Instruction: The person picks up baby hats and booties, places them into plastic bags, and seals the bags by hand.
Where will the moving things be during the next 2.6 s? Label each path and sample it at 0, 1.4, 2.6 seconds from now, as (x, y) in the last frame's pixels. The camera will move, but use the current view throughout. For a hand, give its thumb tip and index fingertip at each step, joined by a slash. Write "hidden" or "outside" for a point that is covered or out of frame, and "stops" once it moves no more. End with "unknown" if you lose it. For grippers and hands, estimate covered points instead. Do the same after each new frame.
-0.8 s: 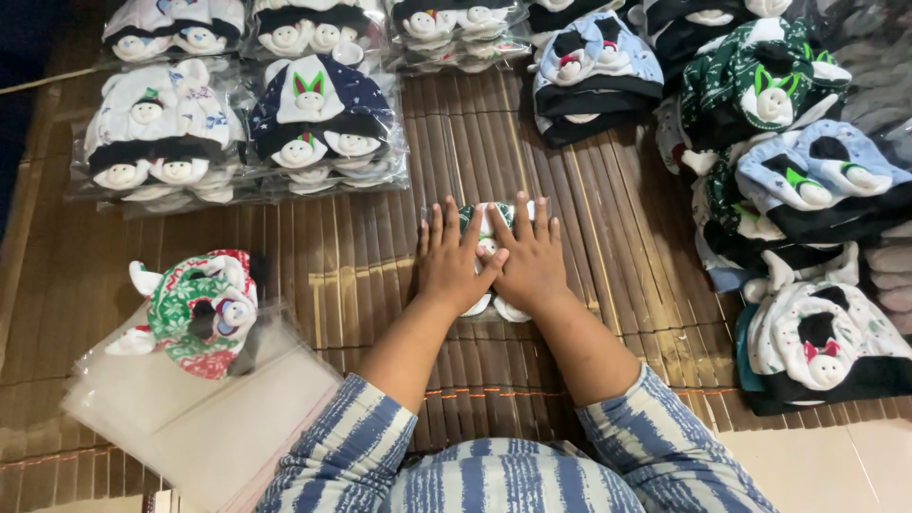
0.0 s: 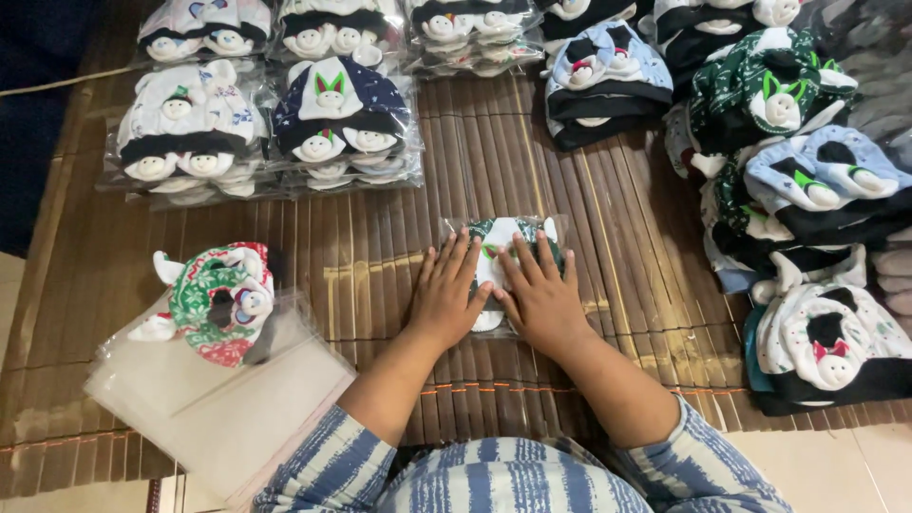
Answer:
bagged green and white baby hat set: (506, 274) (471, 118) (478, 119)
left hand: (489, 283)/(479, 237) (462, 284)/(448, 249) (467, 292)/(446, 247)
right hand: (495, 296)/(497, 252) (461, 175)/(454, 127) (585, 62)/(668, 35)

